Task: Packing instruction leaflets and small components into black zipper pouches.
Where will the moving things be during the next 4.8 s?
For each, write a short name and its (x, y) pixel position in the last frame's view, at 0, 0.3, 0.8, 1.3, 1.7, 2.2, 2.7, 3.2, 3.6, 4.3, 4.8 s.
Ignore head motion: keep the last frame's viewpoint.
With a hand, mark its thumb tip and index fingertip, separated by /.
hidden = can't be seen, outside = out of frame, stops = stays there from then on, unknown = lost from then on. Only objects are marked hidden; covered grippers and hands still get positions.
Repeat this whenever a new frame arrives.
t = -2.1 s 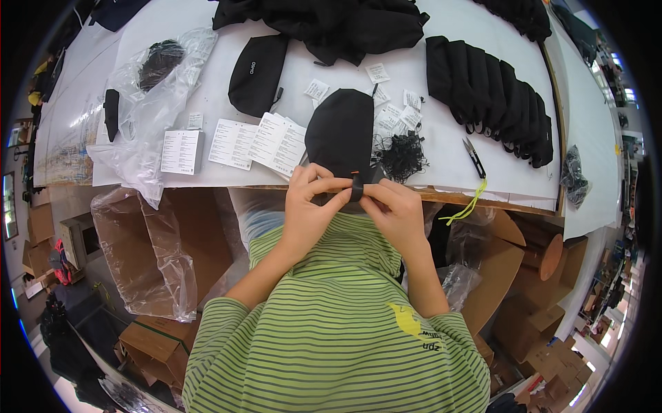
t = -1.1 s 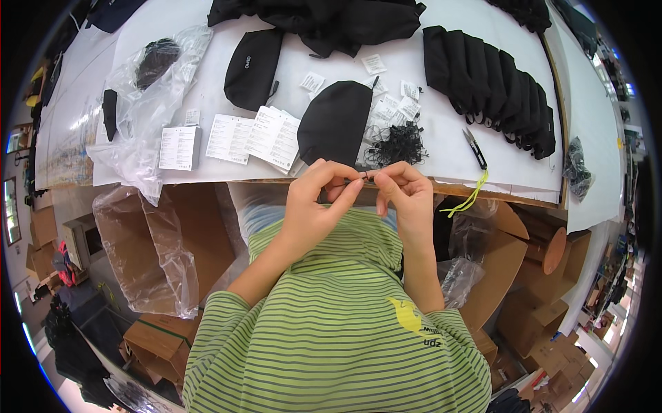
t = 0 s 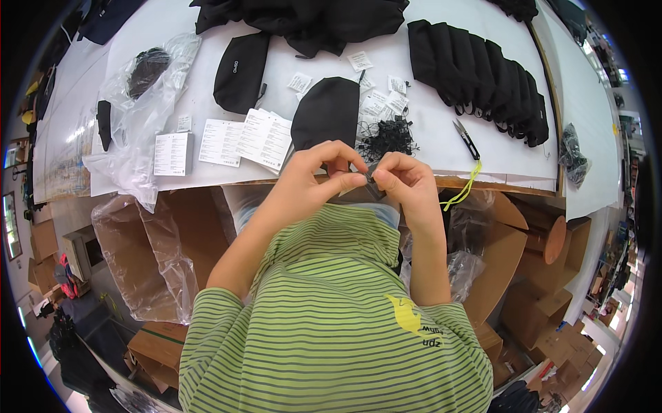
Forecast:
black zipper pouch: (327, 115) (337, 121) (348, 106) (352, 94) (350, 91) (356, 88) (399, 93) (288, 154) (300, 186) (319, 214) (319, 213)
folded black and white instruction leaflet: (374, 190) (387, 176) (434, 102) (413, 125) (441, 113) (438, 131) (404, 148) (431, 168) (430, 140) (411, 132) (409, 128)
thin black tag string: (369, 177) (382, 162) (440, 135) (439, 137) (459, 135) (439, 135) (445, 146) hidden hidden hidden hidden
left hand: (356, 182)/(357, 169) (333, 132)/(364, 131) (330, 111)/(333, 97) (333, 99)/(333, 87) (335, 98)/(333, 88) (341, 91)/(337, 83) (369, 122)/(370, 100) (270, 163)/(262, 151) (287, 203)/(282, 192) (306, 224)/(299, 217) (304, 222)/(297, 215)
right hand: (374, 174)/(375, 176) (398, 155)/(398, 165) (472, 135)/(461, 137) (471, 143)/(464, 144) (467, 142)/(462, 145) (457, 143)/(453, 145) (399, 165)/(423, 123) (416, 176)/(423, 146) (421, 145)/(424, 146) (427, 131)/(403, 137) (427, 127)/(399, 136)

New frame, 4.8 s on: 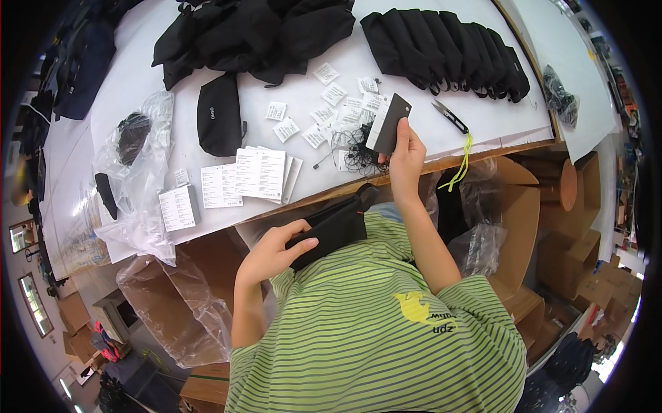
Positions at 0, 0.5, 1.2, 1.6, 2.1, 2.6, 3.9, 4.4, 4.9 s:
black zipper pouch: (327, 230) (322, 226) (345, 236) (351, 225) (336, 220) (346, 168) (305, 149) (299, 156) (283, 180)
small white desiccant packet: (287, 129) (287, 129) (287, 129) (287, 129) (289, 126) (344, 149) hidden hidden hidden
left hand: (315, 241)/(308, 236) (310, 237)/(303, 226) (334, 249)/(331, 239) (345, 233)/(345, 221) (291, 118)/(284, 111) (333, 153)/(332, 144) (305, 163)/(310, 148) (303, 173)/(308, 156) (281, 186)/(287, 172)
right hand: (406, 119)/(382, 135) (405, 112)/(394, 127) (349, 235)/(352, 227) (360, 243)/(364, 223) (363, 243)/(368, 227) (373, 193)/(377, 182) (339, 182)/(344, 162) (331, 193)/(334, 175) (345, 179)/(338, 183)

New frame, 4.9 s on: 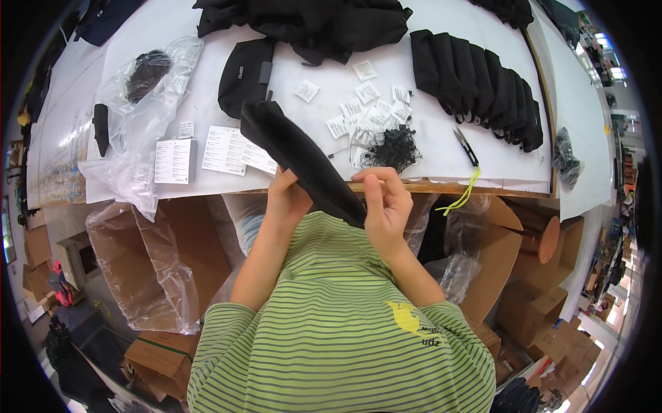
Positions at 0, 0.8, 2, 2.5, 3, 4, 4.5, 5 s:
black zipper pouch: (302, 160) (357, 186) (301, 132) (346, 141) (342, 159) (532, 117) (537, 123) (537, 123)
folded black and white instruction leaflet: (261, 157) (261, 157) (261, 157) (261, 157) (261, 157) (265, 150) (256, 145) (266, 177)
left hand: (298, 165)/(305, 153) (350, 184)/(351, 171) (282, 119)/(301, 120) (327, 157)/(335, 140) (304, 166)/(297, 150) (247, 167)/(228, 143) (240, 165)/(230, 162) (256, 184)/(247, 169)
right hand: (368, 176)/(358, 178) (407, 142)/(412, 134) (344, 213)/(352, 197) (362, 184)/(382, 148) (391, 174)/(399, 152) (539, 131)/(532, 137) (441, 137)/(444, 132) (353, 155)/(350, 147)

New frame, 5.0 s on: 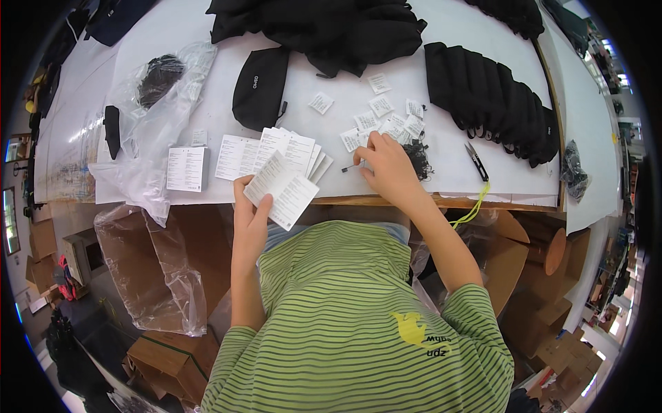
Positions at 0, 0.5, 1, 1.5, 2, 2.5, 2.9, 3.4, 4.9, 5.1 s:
black zipper pouch: (261, 88) (261, 88) (261, 88) (261, 88) (261, 88) (261, 88) (261, 88) (261, 88) (365, 115) (361, 122)
folded black and white instruction leaflet: (280, 190) (302, 184) (315, 188) (316, 185) (324, 198) (334, 223) (341, 216) (361, 175) (382, 182) (380, 186)
thin black tag string: hidden hidden (442, 138) (356, 176) (358, 179) (342, 195) (336, 172) (360, 148) (370, 167) (369, 170)
left hand: (269, 195)/(260, 179) (289, 192)/(283, 171) (314, 199)/(307, 170) (328, 183)/(320, 170) (334, 192)/(333, 175) (336, 193)/(340, 195) (333, 146)/(331, 147) (358, 130)/(356, 134) (366, 168)/(362, 162) (359, 173)/(359, 165)
right hand: (366, 168)/(363, 160) (372, 175)/(374, 169) (471, 112)/(471, 109) (355, 182)/(358, 175) (351, 182)/(356, 174) (349, 200)/(352, 194) (348, 192)/(347, 194) (369, 153)/(360, 148) (386, 168)/(386, 163) (371, 181)/(370, 172)

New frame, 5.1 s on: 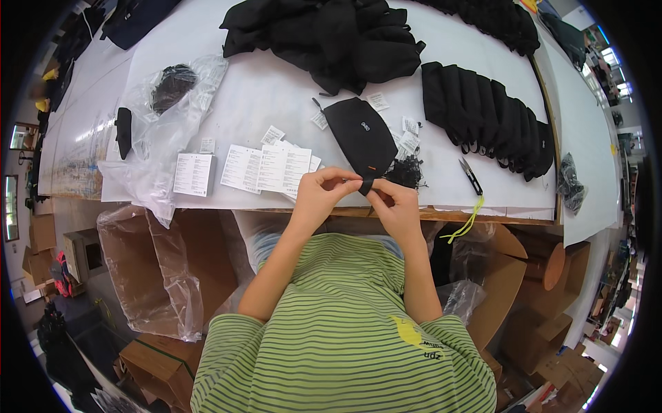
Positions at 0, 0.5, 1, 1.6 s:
folded black and white instruction leaflet: (375, 195) (368, 202) (356, 204) (371, 202)
left hand: (357, 184)/(358, 177) (338, 176)/(337, 173) (342, 180)/(345, 179) (358, 195)/(357, 191)
right hand: (368, 192)/(368, 184) (391, 179)/(396, 176) (379, 186)/(380, 186) (375, 189)/(372, 189)

